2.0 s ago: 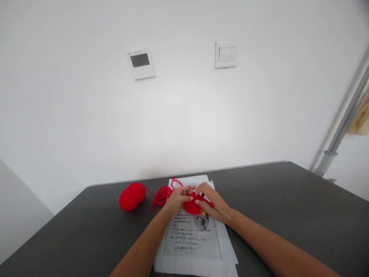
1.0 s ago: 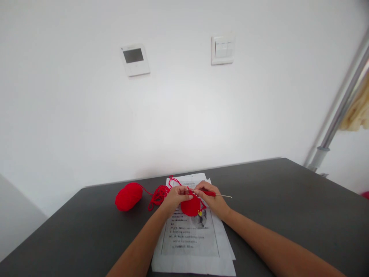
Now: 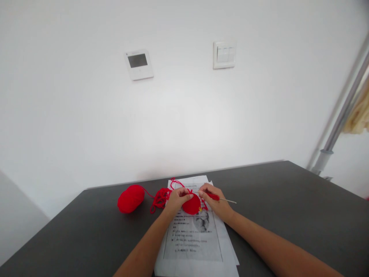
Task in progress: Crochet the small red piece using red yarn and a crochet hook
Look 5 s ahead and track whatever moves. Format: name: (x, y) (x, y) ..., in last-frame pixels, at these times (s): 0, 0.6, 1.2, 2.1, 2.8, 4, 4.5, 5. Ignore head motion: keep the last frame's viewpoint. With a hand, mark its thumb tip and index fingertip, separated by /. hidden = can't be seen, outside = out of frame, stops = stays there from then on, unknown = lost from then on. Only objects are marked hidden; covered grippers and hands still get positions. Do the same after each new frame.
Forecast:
small red crochet piece: (191, 204) (185, 199) (189, 197) (189, 193) (189, 194) stops
left hand: (195, 196)/(190, 197) (187, 192)/(182, 194) (189, 188)/(186, 191) (191, 189)/(190, 190) (192, 190)/(190, 191) stops
right hand: (200, 192)/(201, 197) (201, 193)/(198, 194) (194, 194)/(193, 199) (198, 192)/(196, 194) stops

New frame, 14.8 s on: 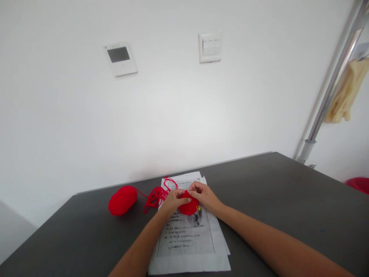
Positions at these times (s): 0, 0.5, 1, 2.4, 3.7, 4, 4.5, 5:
small red crochet piece: (188, 204) (188, 205) (188, 205) (190, 207) (180, 191) (181, 193) stops
left hand: (193, 200)/(192, 199) (193, 201)/(192, 200) (193, 201)/(192, 201) (193, 202)/(192, 202) (182, 187)/(181, 186) (184, 189)/(184, 188) (185, 190)/(183, 190) (185, 190)/(183, 191)
right hand: (190, 193)/(191, 194) (189, 193)/(192, 195) (189, 194)/(192, 195) (187, 193)/(192, 196) (198, 177)/(199, 184) (197, 179)/(197, 186) (195, 180)/(196, 187) (196, 180)/(194, 187)

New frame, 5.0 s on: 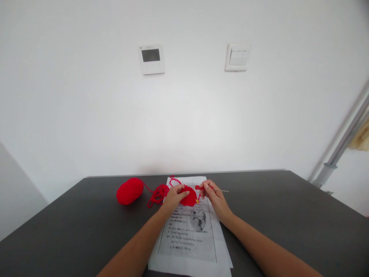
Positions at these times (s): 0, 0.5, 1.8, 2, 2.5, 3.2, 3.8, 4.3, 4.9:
red-handled crochet hook: (202, 188) (203, 189) (211, 191) (212, 190) (214, 189) (215, 192) (212, 200) (210, 201) (209, 204)
left hand: (191, 192)/(189, 193) (191, 192)/(190, 190) (192, 193)/(193, 184) (192, 192)/(192, 185) (192, 194)/(192, 188) (190, 194)/(191, 187) (187, 192)/(191, 185) (190, 193)/(195, 188) (194, 190)/(193, 182)
right hand: (205, 184)/(202, 190) (203, 186)/(200, 190) (198, 190)/(197, 189) (199, 189)/(197, 189) (202, 190)/(200, 190) (199, 191)/(199, 195) (198, 195)/(198, 199) (198, 196)/(196, 199) (199, 198)/(192, 196)

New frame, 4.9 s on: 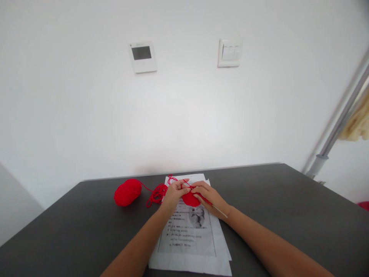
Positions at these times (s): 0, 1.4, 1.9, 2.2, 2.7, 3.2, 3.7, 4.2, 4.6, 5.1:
small red crochet piece: (191, 199) (186, 198) (185, 198) (186, 199) (187, 202) (186, 200) (190, 200) (188, 205) (184, 208) (175, 200)
red-handled crochet hook: (206, 201) (207, 193) (206, 195) (209, 187) (207, 197) (208, 191) (207, 197) (206, 206) (205, 205) (206, 198)
left hand: (192, 188)/(190, 180) (184, 190)/(187, 185) (184, 190)/(185, 186) (186, 192)/(186, 187) (189, 196)/(189, 189) (190, 191)/(190, 179) (193, 190)/(188, 175) (193, 196)/(195, 183) (191, 201)/(196, 188) (182, 195)/(187, 182)
right hand: (197, 195)/(190, 193) (197, 191)/(193, 193) (196, 194)/(191, 195) (196, 190)/(195, 191) (195, 196)/(190, 195) (195, 190)/(193, 191) (195, 192)/(192, 194) (194, 199)/(190, 196) (192, 202)/(187, 199) (193, 196)/(188, 194)

